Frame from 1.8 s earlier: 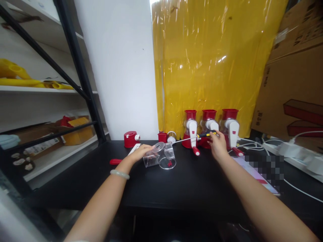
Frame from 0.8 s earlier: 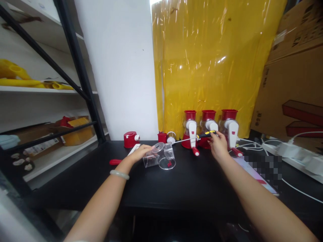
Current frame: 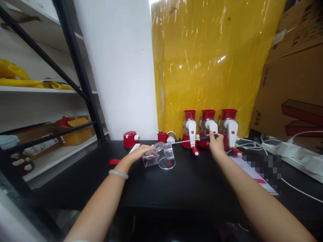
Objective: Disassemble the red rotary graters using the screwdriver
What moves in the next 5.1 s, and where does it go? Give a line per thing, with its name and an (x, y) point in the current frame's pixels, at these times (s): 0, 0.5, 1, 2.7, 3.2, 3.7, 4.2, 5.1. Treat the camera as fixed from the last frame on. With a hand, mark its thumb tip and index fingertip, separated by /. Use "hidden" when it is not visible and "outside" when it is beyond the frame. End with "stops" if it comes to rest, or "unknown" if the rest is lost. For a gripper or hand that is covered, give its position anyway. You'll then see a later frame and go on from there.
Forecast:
black and yellow screwdriver: (198, 139) (198, 137) (199, 138) (208, 137) (201, 142) (200, 143) (199, 143) (198, 145)
clear plastic grater housing: (160, 157) (160, 157) (161, 156) (168, 152) (168, 152) (167, 151) (165, 151) (149, 136)
small metal screw: hidden hidden hidden (179, 147) (178, 158) (178, 159) (179, 160) (176, 160)
left hand: (154, 146)/(157, 151) (150, 164)/(153, 153) (150, 161)/(154, 152) (170, 138)/(170, 137) (172, 144)/(166, 139) (171, 146)/(162, 139) (169, 154)/(162, 139) (157, 132)/(144, 127)
right hand: (209, 130)/(213, 134) (212, 128)/(215, 133) (214, 127)/(217, 132) (224, 127)/(227, 130) (212, 129)/(217, 132) (210, 129)/(215, 132) (207, 131)/(212, 131) (207, 132)/(211, 134)

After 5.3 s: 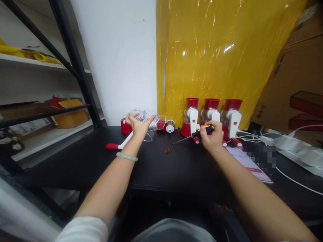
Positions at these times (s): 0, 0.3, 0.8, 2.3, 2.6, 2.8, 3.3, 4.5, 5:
black and yellow screwdriver: (194, 135) (181, 151) (175, 160) (182, 161) stops
white crank with red grip: (123, 144) (123, 144) (123, 144) (123, 144) (124, 143) (124, 143) (124, 143) (109, 145) (109, 145)
right hand: (201, 127)/(205, 125) (179, 153)/(180, 151) (170, 183)/(171, 171) (137, 117)/(146, 110) (138, 119)/(143, 112) (138, 118)/(143, 112) (135, 118)/(141, 114) (147, 129)/(145, 126) (147, 131)/(150, 132)

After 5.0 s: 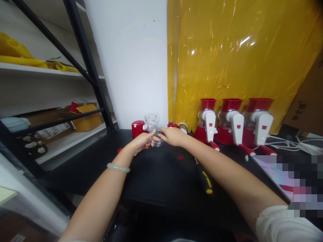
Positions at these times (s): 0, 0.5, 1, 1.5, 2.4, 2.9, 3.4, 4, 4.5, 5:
small clear plastic plate: (156, 141) (158, 144) (151, 147) (149, 148) stops
white crank with red grip: (121, 151) (136, 149) (133, 149) (134, 149) (134, 149) (134, 148) (137, 148) stops
small metal screw: hidden hidden hidden hidden hidden hidden hidden (176, 133) (174, 134) (185, 149)
left hand: (157, 129)/(160, 141) (147, 137)/(142, 133) (141, 145)/(140, 143) (143, 143)/(139, 143) (143, 142)/(139, 142) (146, 134)/(140, 132) (180, 139)/(180, 139) (174, 132)/(175, 134) (175, 131)/(174, 137) (183, 152)/(187, 152)
right hand: (158, 136)/(162, 136) (161, 138)/(166, 142) (154, 142)/(159, 144) unknown

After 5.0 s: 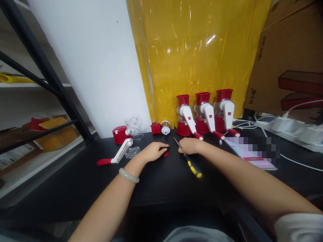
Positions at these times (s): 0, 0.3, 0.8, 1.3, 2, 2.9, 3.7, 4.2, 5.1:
red rotary grater body: (184, 118) (184, 118) (183, 118) (185, 118) (184, 116) (153, 126) (153, 131) stops
red food pusher: (183, 99) (183, 99) (181, 99) (184, 100) (183, 92) (154, 104) (151, 108) (149, 108) (150, 105)
white crank with red grip: (191, 124) (191, 124) (191, 124) (189, 126) (182, 127) (143, 143) (139, 135) (140, 133) (141, 133)
left hand: (167, 150)/(171, 149) (170, 149)/(167, 156) (167, 147)/(169, 148) (167, 147)/(169, 147) (161, 136)/(162, 132) (154, 129)/(145, 120) (151, 133)/(146, 127) (154, 129)/(141, 118) (155, 129)/(142, 117)
right hand: (180, 150)/(184, 151) (181, 150)/(184, 150) (176, 107)/(179, 100) (179, 107)/(187, 100) (176, 100)/(189, 89) (146, 106)/(156, 101) (146, 108)/(153, 105) (144, 111)/(153, 106) (146, 105)/(150, 97)

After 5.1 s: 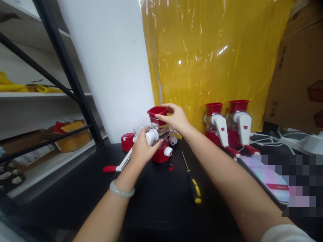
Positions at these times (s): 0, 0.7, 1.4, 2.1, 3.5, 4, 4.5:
red rotary grater body: (160, 141) (157, 137) (140, 123) (125, 118) stops
red food pusher: (158, 114) (174, 113) (171, 138) (160, 142) hidden hidden (160, 141)
white crank with red grip: (147, 142) (144, 140) (130, 133) (118, 136) (119, 138) stops
left hand: (161, 139)/(150, 126) (156, 136)/(143, 126) (144, 131)/(124, 122) (138, 129)/(108, 126) (138, 130)/(111, 126) stops
right hand: (154, 115)/(158, 107) (173, 104)/(181, 110) (162, 127)/(167, 130) (162, 142)/(155, 137) unknown

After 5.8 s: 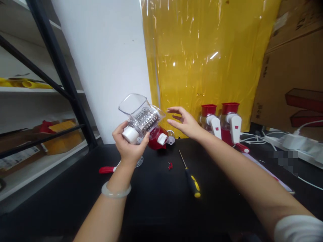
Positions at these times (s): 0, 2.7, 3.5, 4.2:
red rotary grater body: (147, 122) (183, 131) (176, 137) (175, 131)
white crank with red grip: (130, 136) (154, 169) (149, 169) (151, 155)
left hand: (149, 134)/(126, 124) (161, 143)/(155, 154) (158, 142)/(154, 145) (180, 155)/(165, 128)
right hand: (167, 122)/(167, 112) (191, 118)/(197, 119) (182, 128)/(187, 127) (181, 126)/(188, 124)

